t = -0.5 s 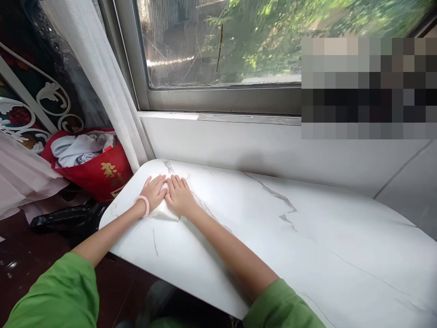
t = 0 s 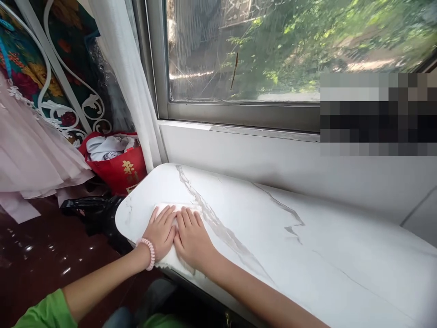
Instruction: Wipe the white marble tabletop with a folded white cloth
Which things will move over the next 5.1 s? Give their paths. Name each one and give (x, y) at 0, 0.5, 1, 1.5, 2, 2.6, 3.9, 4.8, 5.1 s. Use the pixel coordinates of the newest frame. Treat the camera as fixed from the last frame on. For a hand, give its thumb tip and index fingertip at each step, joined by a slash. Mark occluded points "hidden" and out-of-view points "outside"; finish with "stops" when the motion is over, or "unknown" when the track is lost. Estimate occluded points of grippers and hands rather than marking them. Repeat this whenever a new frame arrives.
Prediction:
folded white cloth: (173, 240) (188, 210) (205, 178) (206, 184) (219, 257) (237, 206) (259, 282) (266, 196) (277, 227)
left hand: (175, 225)/(180, 212) (190, 197)/(192, 194) (207, 168)/(210, 167) (207, 176)/(210, 174) (222, 247)/(231, 230) (239, 195)/(244, 192) (261, 272)/(279, 255) (269, 187)/(272, 182) (282, 216)/(280, 203)
right hand: (178, 230)/(177, 212) (190, 199)/(191, 188) (209, 170)/(210, 164) (211, 178)/(211, 171) (223, 253)/(223, 227) (241, 198)/(241, 187) (266, 280)/(266, 243) (274, 191)/(272, 182) (283, 219)/(280, 203)

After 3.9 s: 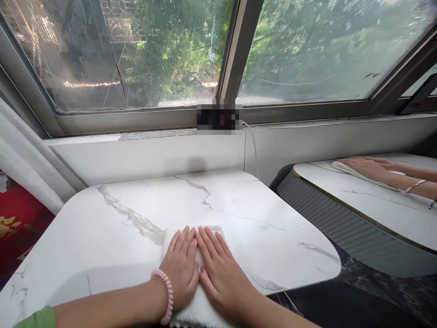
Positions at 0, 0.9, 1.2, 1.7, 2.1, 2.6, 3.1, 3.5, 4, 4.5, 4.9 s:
folded white cloth: (197, 273) (185, 189) (197, 211) (235, 263) (226, 234) (203, 186) (222, 210) (270, 264) (255, 248) (225, 184) (232, 182)
left hand: (196, 261)/(202, 237) (184, 181)/(185, 176) (196, 201)/(193, 191) (247, 261)/(233, 233) (231, 228)/(224, 209) (202, 180)/(202, 173) (224, 205)/(218, 191) (277, 263)/(266, 236) (265, 246)/(254, 218) (229, 179)/(227, 171) (234, 176)/(230, 169)
right hand: (201, 265)/(191, 233) (187, 183)/(185, 176) (198, 203)/(193, 191) (240, 258)/(230, 228) (228, 226)/(218, 205) (204, 179)/(199, 172) (223, 204)/(214, 191) (272, 258)/(259, 230) (261, 234)/(244, 212) (230, 177)/(221, 170) (235, 174)/(225, 168)

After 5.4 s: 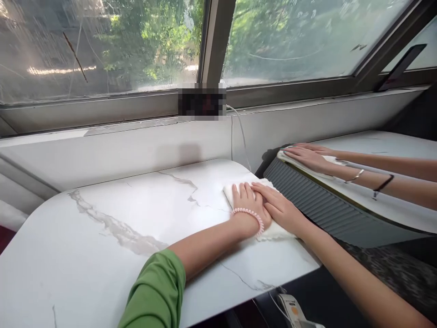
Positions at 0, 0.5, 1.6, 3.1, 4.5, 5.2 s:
folded white cloth: (258, 210) (280, 242) (219, 179) (191, 186) (185, 258) (145, 192)
left hand: (264, 207)/(254, 188) (293, 237)/(279, 211) (222, 173)/(220, 165) (193, 181)/(192, 171) (188, 252)/(189, 226) (142, 185)/(147, 177)
right hand: (263, 203)/(247, 189) (290, 230)/(269, 210) (224, 172)/(214, 165) (195, 178)/(188, 171) (190, 249)/(178, 224) (147, 184)/(142, 176)

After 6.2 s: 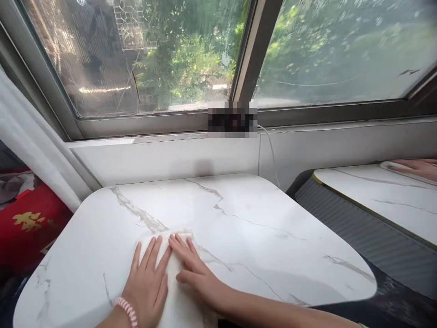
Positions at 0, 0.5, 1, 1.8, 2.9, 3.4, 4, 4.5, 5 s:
folded white cloth: (171, 281) (146, 210) (146, 200) (114, 272) (93, 236) (64, 290) (107, 208) (108, 213) (105, 289)
left hand: (164, 274)/(176, 247) (141, 202)/(147, 194) (142, 192)/(146, 187) (109, 262)/(115, 240) (92, 226)/(98, 215) (61, 281)/(72, 254) (105, 200)/(111, 194) (107, 208)/(112, 200) (104, 282)/(111, 251)
right hand: (182, 272)/(167, 236) (147, 204)/(146, 190) (147, 195)/(146, 184) (112, 263)/(111, 239) (91, 230)/(95, 212) (59, 286)/(63, 253) (106, 202)/(108, 191) (109, 208)/(109, 196) (104, 285)/(100, 253)

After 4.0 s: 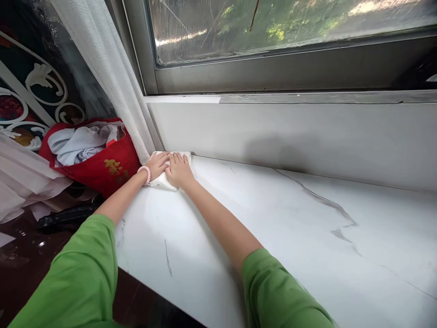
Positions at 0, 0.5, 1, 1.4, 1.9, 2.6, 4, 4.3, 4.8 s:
folded white cloth: (167, 171) (169, 178) (166, 257) (181, 198) (197, 171) (230, 285) (280, 273) outside (292, 199)
left hand: (167, 164)/(172, 159) (168, 172)/(173, 165) (165, 247)/(173, 221) (179, 189)/(186, 177) (198, 163)/(202, 157) (225, 273)/(241, 246) (287, 269)/(292, 239) outside/(323, 284) (303, 193)/(304, 179)
right hand: (168, 166)/(171, 155) (171, 173)/(172, 160) (167, 255)/(164, 220) (181, 193)/(182, 175) (201, 166)/(202, 153) (234, 281)/(228, 238) (288, 267)/(275, 232) outside/(314, 271) (307, 189)/(299, 173)

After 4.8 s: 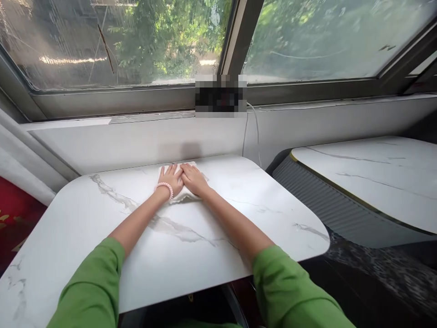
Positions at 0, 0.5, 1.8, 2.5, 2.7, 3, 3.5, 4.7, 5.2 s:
folded white cloth: (182, 183) (186, 185) (215, 181) (261, 213) (294, 237) (274, 213) (239, 168) (248, 201) (206, 169)
left hand: (184, 178)/(184, 169) (187, 180)/(185, 171) (218, 175)/(217, 165) (270, 209)/(257, 190) (312, 236)/(296, 209) (284, 207)/(271, 187) (244, 163)/(240, 157) (254, 197)/(251, 182) (211, 164)/(209, 158)
right hand: (184, 174)/(181, 166) (187, 177)/(182, 169) (220, 171)/(215, 164) (266, 203)/(252, 190) (304, 227)/(288, 208) (278, 200)/(264, 186) (243, 160)/(235, 154) (253, 191)/(244, 182) (211, 161)/(205, 156)

